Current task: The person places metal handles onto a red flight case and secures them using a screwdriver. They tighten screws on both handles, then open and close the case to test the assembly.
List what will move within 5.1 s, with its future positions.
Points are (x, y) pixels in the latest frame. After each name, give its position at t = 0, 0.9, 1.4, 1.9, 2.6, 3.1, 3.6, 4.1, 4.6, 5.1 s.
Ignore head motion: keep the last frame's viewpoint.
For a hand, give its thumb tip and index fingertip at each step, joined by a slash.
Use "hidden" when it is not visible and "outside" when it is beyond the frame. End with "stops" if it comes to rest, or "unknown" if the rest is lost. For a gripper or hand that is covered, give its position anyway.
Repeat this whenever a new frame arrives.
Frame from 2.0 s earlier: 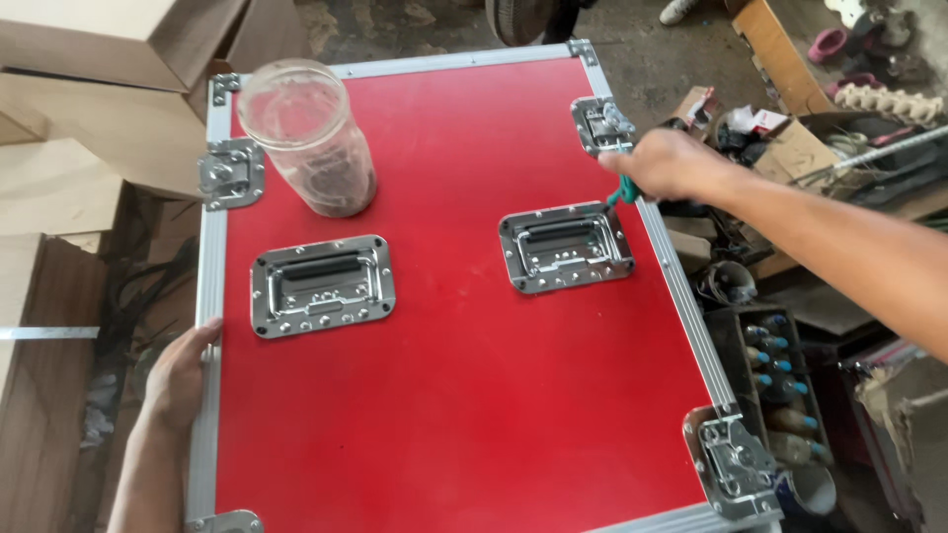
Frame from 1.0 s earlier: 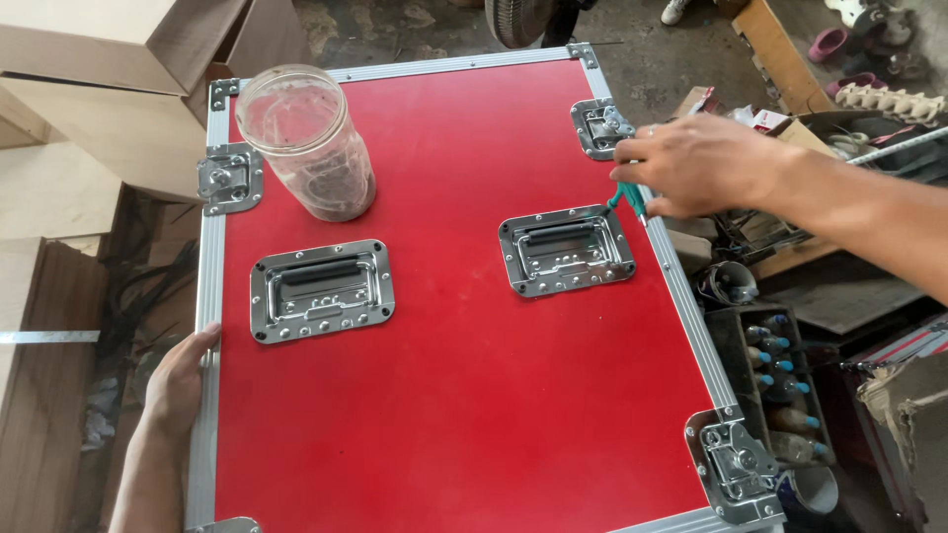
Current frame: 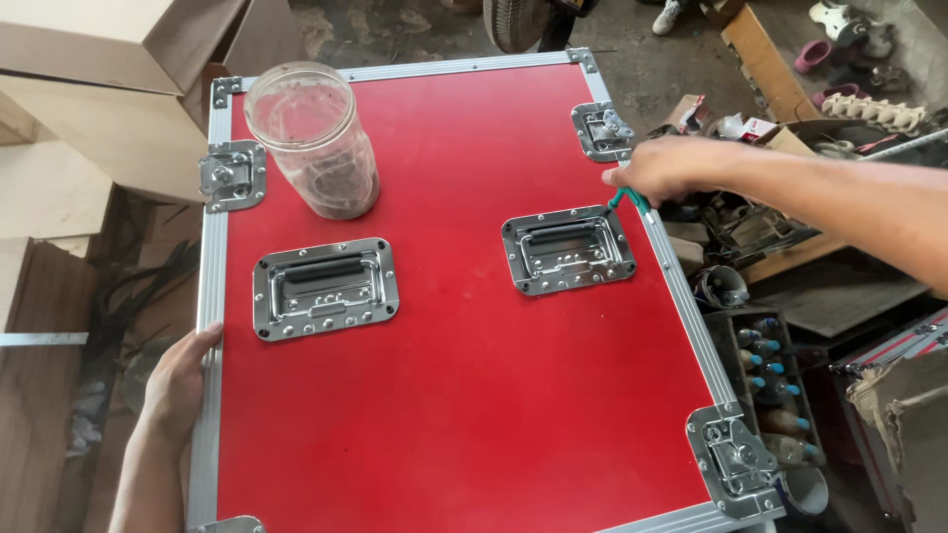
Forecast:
teal T-handle screwdriver: (628, 194) (628, 192) (623, 192) (614, 187) (650, 252) (645, 252) (650, 258) (642, 252) (644, 250) (650, 248)
left hand: (216, 329)/(249, 337) (218, 331)/(248, 343) (214, 329)/(247, 335) (216, 331)/(243, 347) (209, 327)/(211, 379) (211, 327)/(220, 370) (210, 327)/(210, 377) (213, 328)/(218, 374) (214, 327)/(222, 367) (212, 326)/(222, 361)
right hand: (599, 182)/(656, 211) (593, 173)/(646, 191) (639, 223)/(642, 172) (609, 202)/(642, 196) (663, 264)/(653, 248) (659, 262)/(643, 247) (663, 271)/(652, 257) (646, 260)/(626, 212) (623, 227)/(688, 262) (669, 261)/(637, 226)

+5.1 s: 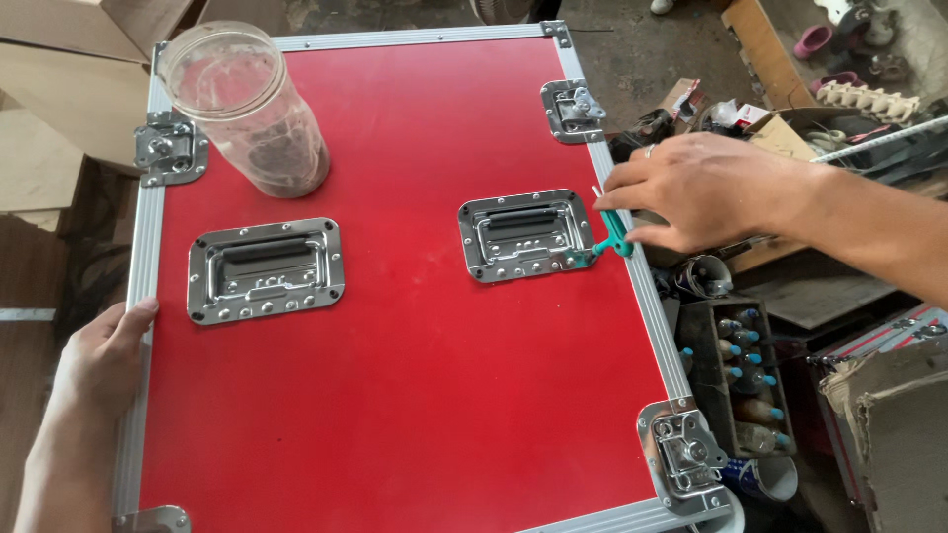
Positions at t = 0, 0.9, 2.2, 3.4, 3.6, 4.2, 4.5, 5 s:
teal T-handle screwdriver: (613, 235) (616, 242) (615, 241) (613, 239) (604, 239) (575, 220) (498, 257) (496, 251)
left hand: (148, 308)/(164, 345) (149, 307)/(156, 355) (149, 309)/(174, 337) (149, 306)/(172, 335) (150, 306)/(172, 337) (152, 310)/(171, 342) (152, 311)/(140, 358) (153, 308)/(135, 360)
right hand: (632, 249)/(601, 211) (639, 279)/(620, 231) (649, 251)/(613, 222) (625, 283)/(627, 216) (592, 242)/(671, 263) (577, 233)/(593, 226) (503, 272)/(529, 263) (500, 268)/(532, 254)

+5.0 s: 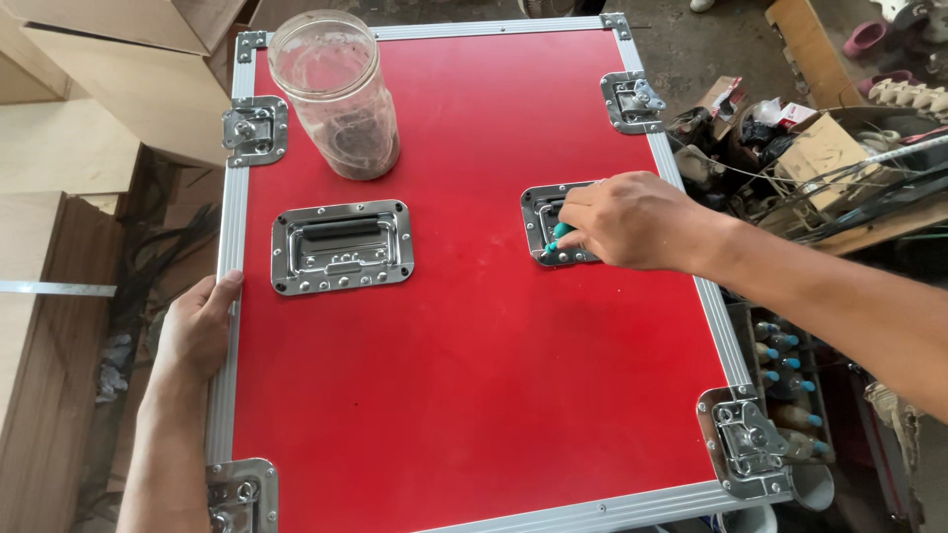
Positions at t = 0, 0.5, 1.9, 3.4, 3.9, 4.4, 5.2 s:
teal T-handle screwdriver: (560, 234) (588, 265) (559, 243) (549, 232) (543, 221) (538, 232) (549, 236)
left hand: (237, 279)/(220, 326) (237, 280)/(225, 327) (358, 284)/(354, 255) (557, 264)/(537, 259) (553, 264)/(549, 259) (554, 263)/(544, 262) (556, 265)/(556, 258)
right hand: (563, 250)/(597, 238) (541, 270)/(539, 269) (575, 249)/(590, 263) (541, 243)/(581, 264) (532, 232)/(576, 237) (541, 244)/(591, 245) (573, 251)/(547, 221)

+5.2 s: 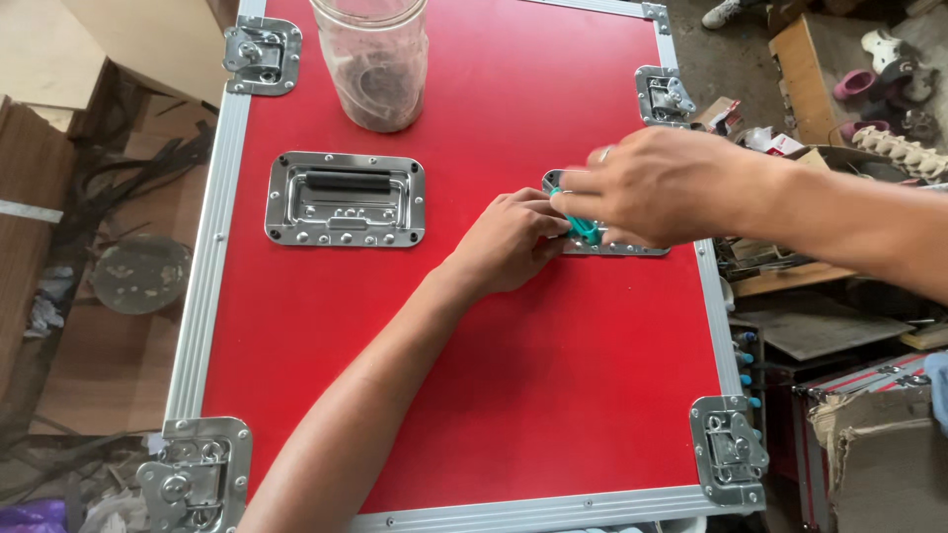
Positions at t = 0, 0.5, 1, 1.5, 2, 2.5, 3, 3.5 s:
teal T-handle screwdriver: (578, 224) (587, 231) (575, 215) (578, 232) (561, 231) (577, 224) (583, 229) outside
left hand: (573, 255)/(573, 248) (563, 257)/(569, 246) (570, 258)/(572, 244) (564, 254)/(566, 244) (572, 256)/(578, 243) (569, 253)/(567, 251) (580, 257)/(569, 247) outside
right hand: (600, 243)/(579, 208) (607, 220)/(581, 216) (559, 215)/(603, 221) (546, 229)/(595, 261) (560, 258)/(596, 225) (610, 255)/(564, 216) (558, 214)/(608, 254) (685, 166)/(717, 211)

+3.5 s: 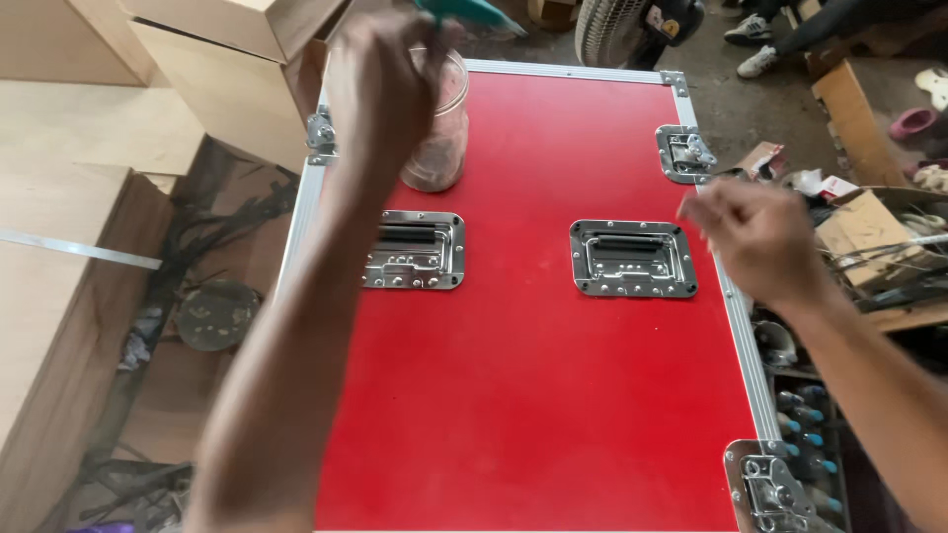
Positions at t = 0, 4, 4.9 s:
red flight case with aluminium trim: (518, 284) (572, 260) (534, 294)
left hand: (458, 27)/(437, 59) (190, 523)/(225, 506) (298, 263)/(347, 273)
right hand: (688, 212)/(724, 252) (736, 484)/(734, 498) (718, 308)/(734, 306)

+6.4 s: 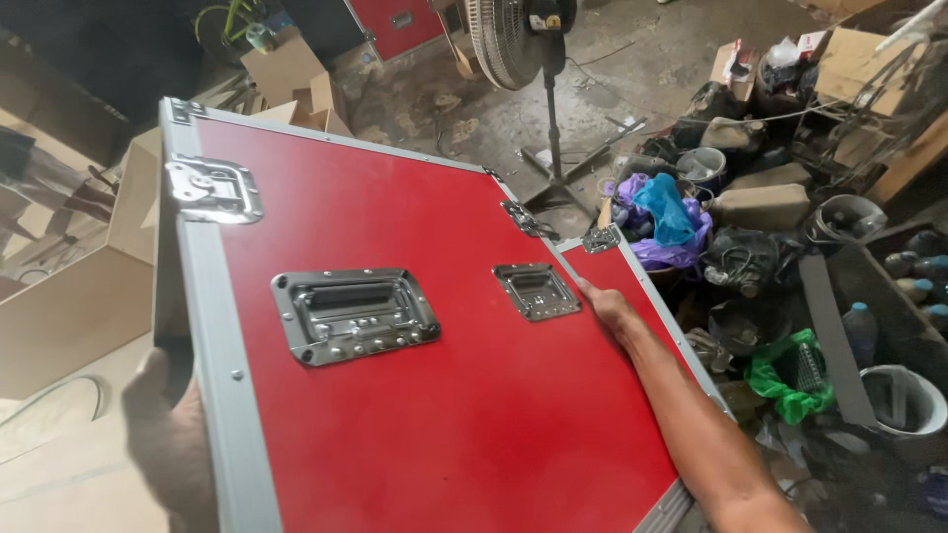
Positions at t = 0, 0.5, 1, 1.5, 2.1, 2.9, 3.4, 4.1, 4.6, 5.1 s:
red flight case with aluminium trim: (437, 355) (463, 314) (483, 289) (556, 262) (540, 268) (501, 293) (505, 295) (595, 313) (627, 254) (513, 283)
left hand: (176, 364)/(214, 325) (459, 247)/(431, 194) (605, 235)/(556, 169) (748, 235)/(694, 186) (432, 264)/(407, 234) unknown
right hand: (580, 283)/(572, 309) (630, 289)/(630, 313) (646, 273)/(652, 287) (671, 164)/(661, 167) (655, 185)/(671, 150) (324, 371)/(355, 355) (369, 319)/(391, 303) (545, 148)/(569, 150) outside (661, 134)/(702, 160)

